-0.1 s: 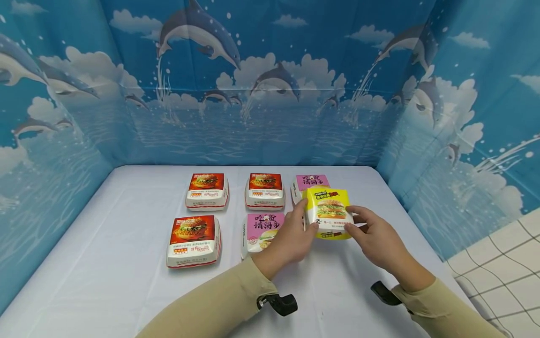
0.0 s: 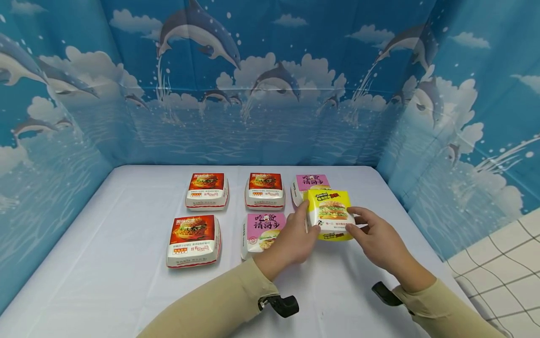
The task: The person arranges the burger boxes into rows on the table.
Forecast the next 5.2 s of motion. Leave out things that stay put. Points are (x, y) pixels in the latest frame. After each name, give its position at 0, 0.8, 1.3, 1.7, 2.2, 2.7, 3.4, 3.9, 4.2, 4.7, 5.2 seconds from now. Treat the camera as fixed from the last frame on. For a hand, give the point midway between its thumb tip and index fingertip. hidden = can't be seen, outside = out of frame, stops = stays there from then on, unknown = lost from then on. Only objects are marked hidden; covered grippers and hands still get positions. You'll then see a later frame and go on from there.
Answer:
yellow burger box: (331, 213) (329, 227) (328, 231) stops
left hand: (323, 212) (329, 230) stops
right hand: (355, 218) (353, 229) (352, 232) stops

